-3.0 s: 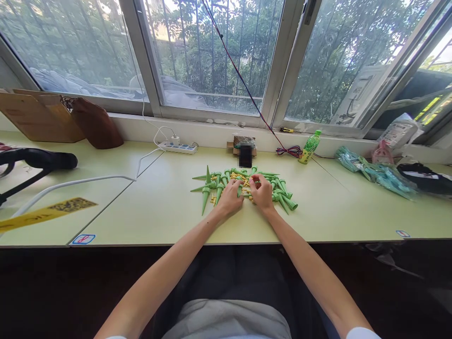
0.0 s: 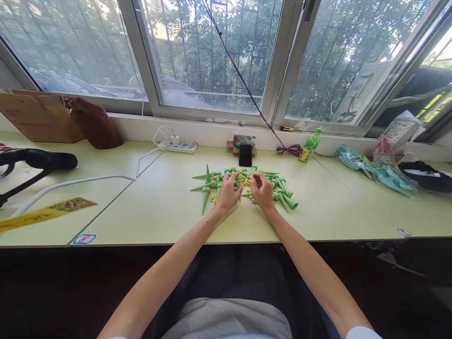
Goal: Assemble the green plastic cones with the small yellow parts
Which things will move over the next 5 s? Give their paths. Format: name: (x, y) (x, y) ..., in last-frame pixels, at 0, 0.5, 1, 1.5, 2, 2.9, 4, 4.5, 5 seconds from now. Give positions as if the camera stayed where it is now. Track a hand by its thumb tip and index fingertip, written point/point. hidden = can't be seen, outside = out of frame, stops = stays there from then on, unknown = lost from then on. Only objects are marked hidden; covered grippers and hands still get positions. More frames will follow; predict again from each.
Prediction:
right hand: (251, 177)/(250, 179) (250, 178)/(248, 180) (247, 180)/(246, 181) (244, 181)/(244, 182) stops

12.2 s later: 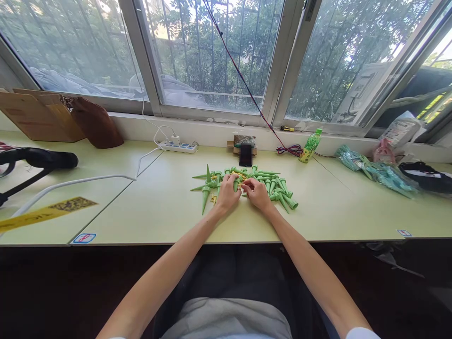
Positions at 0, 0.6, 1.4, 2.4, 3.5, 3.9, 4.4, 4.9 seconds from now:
green plastic cone: (237, 184) (237, 184) (237, 184) (241, 184) (201, 175) stops
left hand: (237, 189)/(240, 178) (237, 189)/(241, 178) (238, 188)/(241, 177) (244, 187)/(245, 187) (204, 181)/(203, 181) (197, 179)/(198, 173) (212, 183)/(213, 185) (213, 186)/(215, 186)
right hand: (241, 184)/(243, 187) (241, 184)/(243, 188) (241, 184)/(241, 183) (252, 173)/(250, 179) (251, 175)/(246, 186) (249, 176)/(246, 188) (247, 178)/(245, 189) (239, 188)/(240, 192)

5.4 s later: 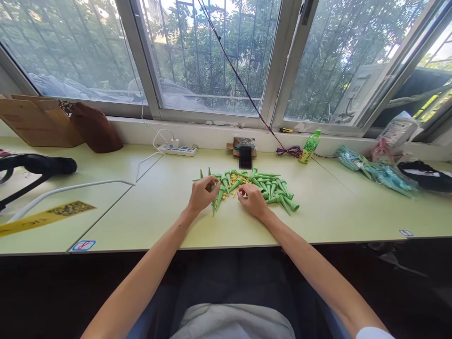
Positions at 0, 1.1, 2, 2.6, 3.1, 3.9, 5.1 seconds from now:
green plastic cone: (213, 202) (232, 195) (235, 192) (238, 189) (236, 191) (241, 188) (239, 193)
small yellow part: hidden hidden (239, 189) (242, 185) (244, 186) (247, 184) (242, 186)
left hand: (220, 184)/(218, 185) (235, 181)/(232, 183) (236, 182)/(232, 183) (239, 182)/(235, 182) (238, 181)/(234, 186) (239, 180)/(237, 184) (242, 183)/(236, 187)
right hand: (239, 193)/(238, 195) (235, 196)/(235, 198) (240, 195)/(236, 195) (242, 189)/(240, 188) (243, 185)/(248, 186) (246, 181)/(249, 180) (243, 185)/(243, 185)

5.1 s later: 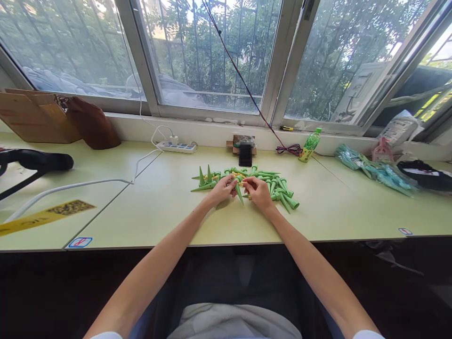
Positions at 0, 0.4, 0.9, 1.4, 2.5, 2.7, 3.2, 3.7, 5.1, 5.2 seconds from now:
left hand: (242, 181)/(235, 185) (242, 181)/(236, 184) (242, 181)/(237, 184) (242, 181)/(238, 185) (243, 182)/(239, 185) (243, 181)/(238, 185) (246, 188)/(243, 187) (243, 183)/(241, 183) (242, 182)/(239, 176) (241, 180)/(237, 176)
right hand: (243, 183)/(242, 183) (242, 183)/(242, 184) (242, 184)/(242, 186) (242, 183)/(242, 187) (243, 180)/(245, 190) (242, 181)/(243, 185) (245, 179)/(250, 191) (246, 180)/(244, 178) (245, 180)/(246, 190) (244, 181)/(244, 186)

